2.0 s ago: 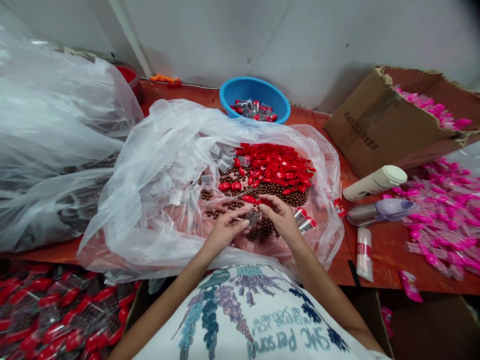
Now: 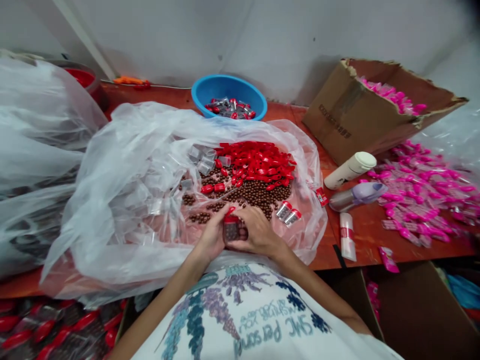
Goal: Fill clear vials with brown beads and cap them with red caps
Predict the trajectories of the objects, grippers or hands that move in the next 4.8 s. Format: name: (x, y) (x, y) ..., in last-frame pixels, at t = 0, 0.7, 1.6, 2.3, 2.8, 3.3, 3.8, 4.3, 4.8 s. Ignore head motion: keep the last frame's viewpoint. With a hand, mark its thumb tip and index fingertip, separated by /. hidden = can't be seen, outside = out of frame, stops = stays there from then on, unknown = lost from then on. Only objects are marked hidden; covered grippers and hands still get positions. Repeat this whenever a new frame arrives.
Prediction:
clear vial with brown beads: (232, 231) (241, 230) (300, 210) stops
red cap: (231, 218) (242, 218) (295, 203) stops
clear vial with brown beads: hidden hidden (182, 201) (212, 214) (216, 213) (208, 213) (234, 202) (241, 201) (250, 203)
red cap: hidden hidden hidden (236, 192) (247, 192) (248, 196) (267, 192) (268, 193) (271, 195)
left hand: (228, 205)/(242, 209) (232, 211)/(240, 212) (192, 203)/(187, 196) (220, 212)/(217, 218) (223, 205)/(224, 204) (215, 216)/(213, 206) (238, 206)/(236, 199) (244, 206)/(243, 196) (255, 211)/(249, 202)
right hand: (231, 242)/(231, 212) (239, 237)/(242, 212) (217, 191)/(212, 183) (236, 203)/(236, 196) (244, 204)/(245, 202) (250, 205)/(247, 205) (266, 201)/(267, 192) (267, 201)/(270, 190) (273, 203)/(270, 192)

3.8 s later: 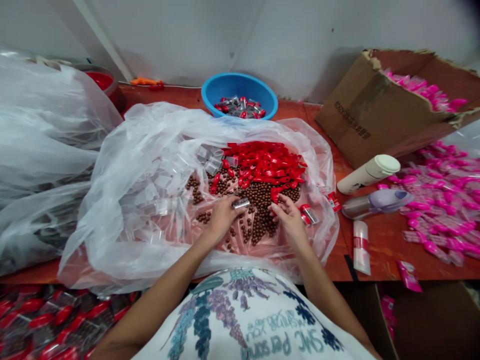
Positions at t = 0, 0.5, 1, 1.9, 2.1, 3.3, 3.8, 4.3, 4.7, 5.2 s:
clear vial with brown beads: (241, 204) (248, 203) (257, 207) (247, 240) (252, 241) (242, 232) (243, 238) (276, 221) hidden hidden
red cap: (275, 196) (277, 197) (279, 199) (261, 231) (260, 232) (244, 219) (245, 225) (280, 211) hidden hidden
bunch of red-capped filled vials: (306, 216) (306, 216) (306, 216) (306, 216) (306, 216) (306, 216) (306, 216) (296, 217) (304, 216) (297, 211)
left hand: (244, 209)/(243, 201) (251, 208)/(251, 198) (262, 216)/(255, 205) (254, 252)/(257, 231) (254, 252)/(254, 230) (235, 210)/(251, 219) (243, 217)/(246, 223) (284, 205)/(282, 215) (298, 231)/(301, 213) (291, 224)/(298, 204)
right hand: (274, 205)/(276, 196) (275, 206)/(279, 193) (281, 209)/(279, 196) (270, 241)/(260, 224) (259, 251)/(258, 227) (245, 238)/(246, 214) (241, 248)/(245, 221) (308, 218)/(308, 204) (310, 221)/(312, 204) (300, 217)/(301, 202)

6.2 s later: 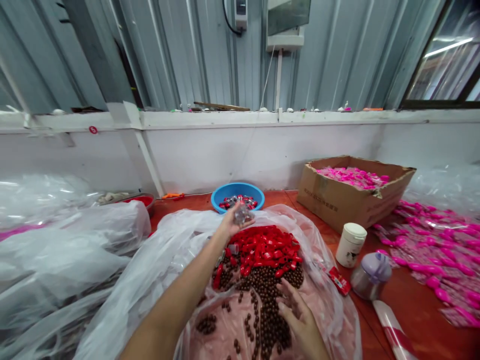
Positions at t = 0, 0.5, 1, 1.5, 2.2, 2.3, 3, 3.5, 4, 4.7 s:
clear vial with brown beads: hidden hidden (215, 256) (230, 304) (270, 317) (274, 315) (267, 302) (247, 299) (242, 299) (253, 309)
red cap: hidden hidden hidden hidden hidden hidden hidden hidden (271, 265) (256, 283)
left hand: (241, 205)/(244, 209) (224, 261)/(226, 258) (216, 264)/(222, 253) (234, 314)/(236, 298) (270, 328)/(273, 310) (274, 327)/(277, 309) (271, 315)/(265, 300) (253, 307)/(250, 292) (238, 298)/(242, 293) (249, 305)/(252, 298)
right hand: (282, 302)/(282, 281) (273, 327)/(266, 317) (244, 315)/(232, 308) (286, 309)/(279, 308) (300, 332)/(293, 321) (299, 334)/(291, 320) (293, 299)/(285, 294) (270, 265)/(266, 255) (270, 271)/(269, 265) (262, 294)/(262, 282)

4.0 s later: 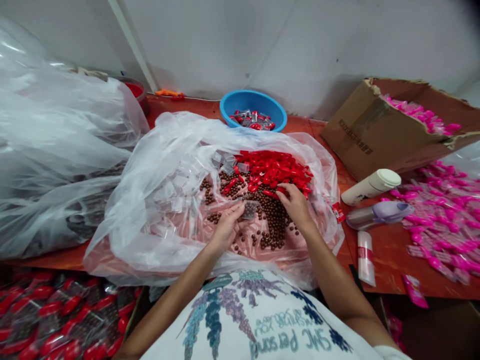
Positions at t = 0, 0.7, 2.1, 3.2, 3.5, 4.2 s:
clear vial with brown beads: (249, 210) (258, 219) (255, 221) (250, 230) (251, 232) (253, 236)
red cap: (281, 189) (265, 201) (259, 211) (253, 219) (254, 219) (256, 222)
left hand: (246, 209)/(249, 205) (256, 216)/(258, 211) (260, 223)/(261, 212) (251, 210)/(261, 211) (251, 211)/(261, 222) (253, 216)/(260, 227)
right hand: (278, 193)/(278, 188) (270, 210)/(271, 201) (268, 220)/(260, 212) (252, 240)/(259, 207) (250, 244)/(253, 211) (257, 231)/(252, 216)

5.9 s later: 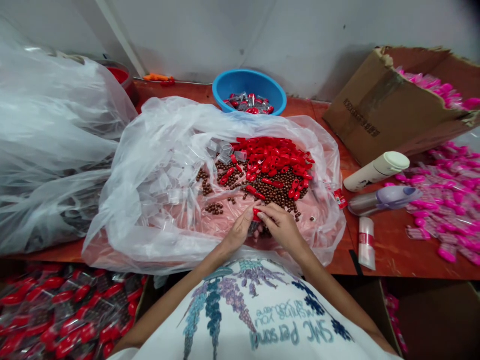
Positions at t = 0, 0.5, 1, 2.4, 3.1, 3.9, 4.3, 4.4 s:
clear vial with brown beads: (255, 228) (249, 228) (247, 228) (230, 232) (221, 223) stops
red cap: (257, 214) (251, 216) (247, 217) (232, 221) (218, 216) stops
clear vial with brown beads: hidden hidden hidden hidden (214, 192) (257, 204) (267, 211) (273, 211)
left hand: (255, 211)/(263, 206) (251, 206)/(258, 217) (248, 208)/(254, 223) (185, 195)/(182, 185) (219, 195)/(219, 186) (257, 206)/(259, 197) (263, 212)/(265, 207) (268, 212)/(269, 209)
right hand: (261, 214)/(252, 208) (247, 240)/(247, 208) (246, 240)/(246, 212) (230, 248)/(228, 211) (254, 208)/(247, 201) (305, 205)/(300, 197) (302, 205)/(300, 199) (300, 206)/(299, 200)

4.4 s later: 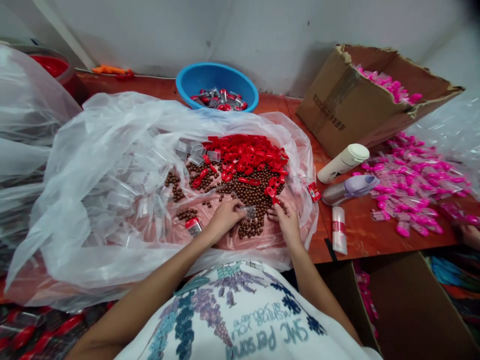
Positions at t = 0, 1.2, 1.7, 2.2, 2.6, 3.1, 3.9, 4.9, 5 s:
clear vial with brown beads: (250, 212) (242, 209) (237, 208) (236, 210) (237, 213) (229, 226) (228, 228) (225, 223) (226, 224)
red cap: (272, 194) (245, 195) (246, 197) (242, 202) (241, 204) (231, 215) (230, 215) (227, 210) (228, 210)
left hand: (245, 213)/(246, 210) (241, 218)/(241, 208) (236, 216)/(235, 207) (236, 217)/(234, 208) (237, 221)/(233, 211) (228, 207)/(236, 218) (222, 203)/(240, 209) (221, 201)/(235, 201) (218, 199)/(239, 206)
right hand: (275, 204)/(276, 197) (256, 207)/(251, 198) (254, 211)/(252, 194) (256, 215)/(245, 201) (242, 224)/(242, 203) (230, 235)/(228, 211) (226, 243)/(231, 203) (233, 223)/(236, 196) (226, 236)/(229, 201)

